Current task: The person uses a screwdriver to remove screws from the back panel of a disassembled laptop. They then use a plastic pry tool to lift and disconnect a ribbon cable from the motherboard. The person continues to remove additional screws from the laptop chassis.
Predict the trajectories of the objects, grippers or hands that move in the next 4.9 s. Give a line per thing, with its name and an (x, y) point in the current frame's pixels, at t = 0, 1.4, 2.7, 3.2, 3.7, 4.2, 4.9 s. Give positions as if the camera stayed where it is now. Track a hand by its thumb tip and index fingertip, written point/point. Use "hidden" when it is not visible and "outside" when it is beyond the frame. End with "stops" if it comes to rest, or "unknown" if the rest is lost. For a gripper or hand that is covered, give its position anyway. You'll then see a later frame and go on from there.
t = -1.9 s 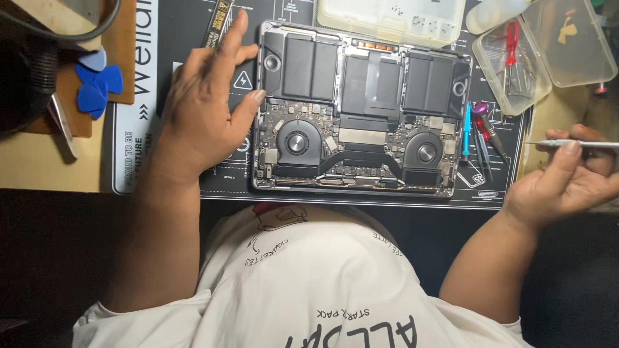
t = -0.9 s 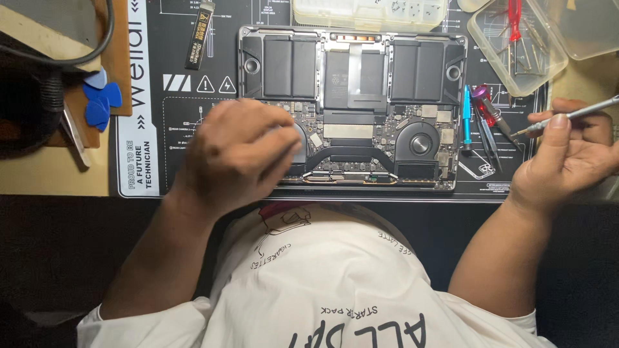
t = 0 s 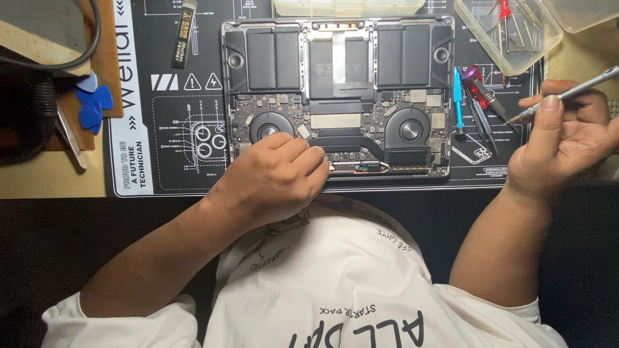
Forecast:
grey metal precision screwdriver: (566, 95) (527, 98) (472, 104) stops
purple-capped screwdriver: (486, 95) (486, 95) (559, 71) (425, 157) (367, 161) (332, 177) (321, 171)
left hand: (316, 153)/(299, 179) (178, 116)/(174, 111) (178, 118)/(173, 106) stops
right hand: (556, 101)/(611, 94) (520, 101)/(521, 92) (561, 76)/(548, 77) (430, 149)/(438, 140) (363, 168)/(388, 136) (327, 192)/(335, 184) (323, 180)/(325, 171)

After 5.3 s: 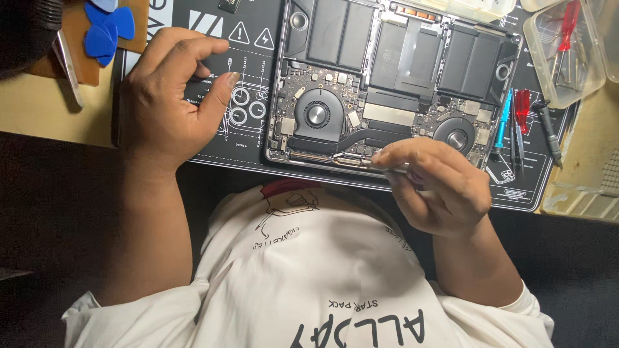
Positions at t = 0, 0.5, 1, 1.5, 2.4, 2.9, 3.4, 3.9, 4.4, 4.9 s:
purple-capped screwdriver: (399, 169) (391, 171) (419, 162) (499, 21) outside outside (389, 151) (380, 150) (364, 174) (369, 163)
right hand: (395, 168)/(413, 160) (383, 179)/(408, 175) (398, 167)/(454, 154) (501, 8)/(498, 5) outside outside (366, 161)/(422, 132) (364, 156)/(414, 133) (355, 176)/(384, 182) (372, 174)/(383, 160)

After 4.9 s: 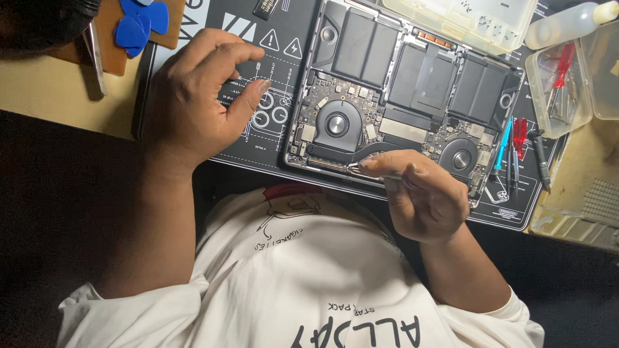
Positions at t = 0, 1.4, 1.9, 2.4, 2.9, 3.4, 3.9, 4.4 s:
purple-capped screwdriver: (392, 175) (410, 162) (483, 7) outside (545, 64) (594, 159) (598, 162) (567, 145)
right hand: (392, 185)/(410, 173) (388, 171)/(450, 160) outside/(473, 4) outside unknown

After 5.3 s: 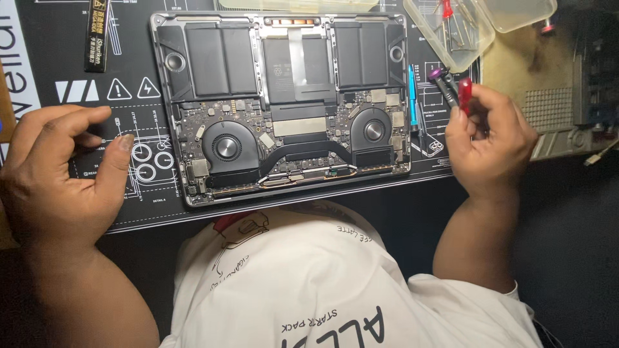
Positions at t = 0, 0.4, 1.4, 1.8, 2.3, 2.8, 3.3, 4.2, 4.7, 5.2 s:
red-handled screwdriver: (465, 104) (424, 98) (436, 101) stops
light blue screwdriver: (412, 99) (412, 99) (440, 78) (487, 115) (467, 115) (427, 164) (397, 162) (380, 183) (381, 176) (385, 171)
right hand: (460, 108)/(468, 91) (426, 126)/(418, 110) (455, 112)/(450, 100) (501, 116)/(501, 112) (458, 117)/(528, 100) (406, 171)/(482, 151) (381, 168)/(433, 149) (366, 187)/(405, 193) (391, 184)/(410, 180) (381, 177)/(414, 171)

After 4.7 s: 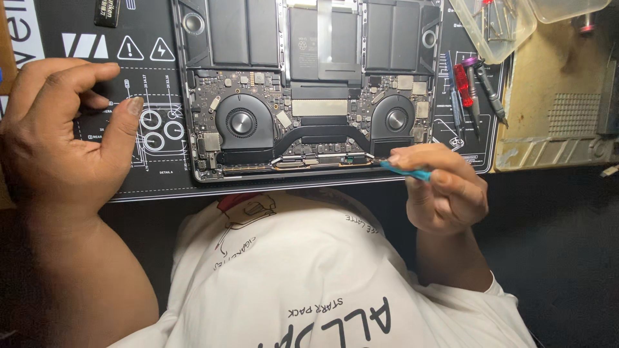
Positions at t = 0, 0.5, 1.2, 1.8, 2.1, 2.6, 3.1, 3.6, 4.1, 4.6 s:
light blue screwdriver: (406, 171) (410, 166) (409, 169) (448, 158) (423, 153) (384, 162) (369, 182) (365, 185) (370, 184) (370, 172)
right hand: (414, 180)/(439, 178) (403, 172)/(444, 168) (394, 176)/(447, 169) (419, 164)/(506, 154) (405, 164)/(473, 144) (370, 167)/(423, 153) (360, 186)/(390, 196) (359, 191)/(380, 204) (375, 193)/(392, 196) (372, 179)/(402, 174)

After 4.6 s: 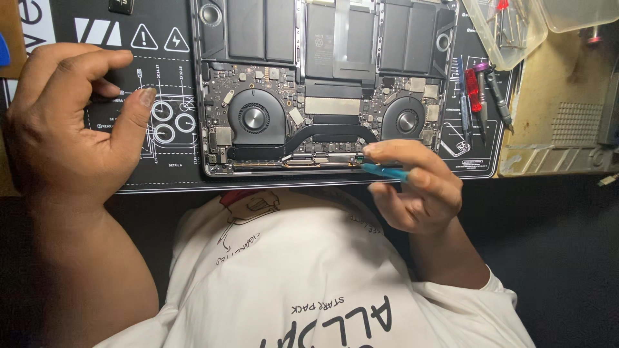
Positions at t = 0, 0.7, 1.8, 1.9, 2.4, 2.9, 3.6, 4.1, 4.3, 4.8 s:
light blue screwdriver: (385, 171) (401, 170) (478, 107) (463, 101) (457, 109) (457, 109) (457, 109) (457, 109) (457, 109) hidden
slim blue-grey pry tool: (464, 103) (464, 103) (464, 103) (464, 103) (480, 89) (565, 113) (448, 199) (445, 199) (445, 200) outside
right hand: (385, 178)/(419, 175) (383, 172)/(447, 172) (469, 115)/(488, 93) (457, 109)/(473, 93) (471, 102)/(475, 106) (527, 110)/(548, 107) (414, 190)/(425, 183) (413, 187)/(422, 182) (414, 187)/(422, 183) (502, 46)/(509, 38)

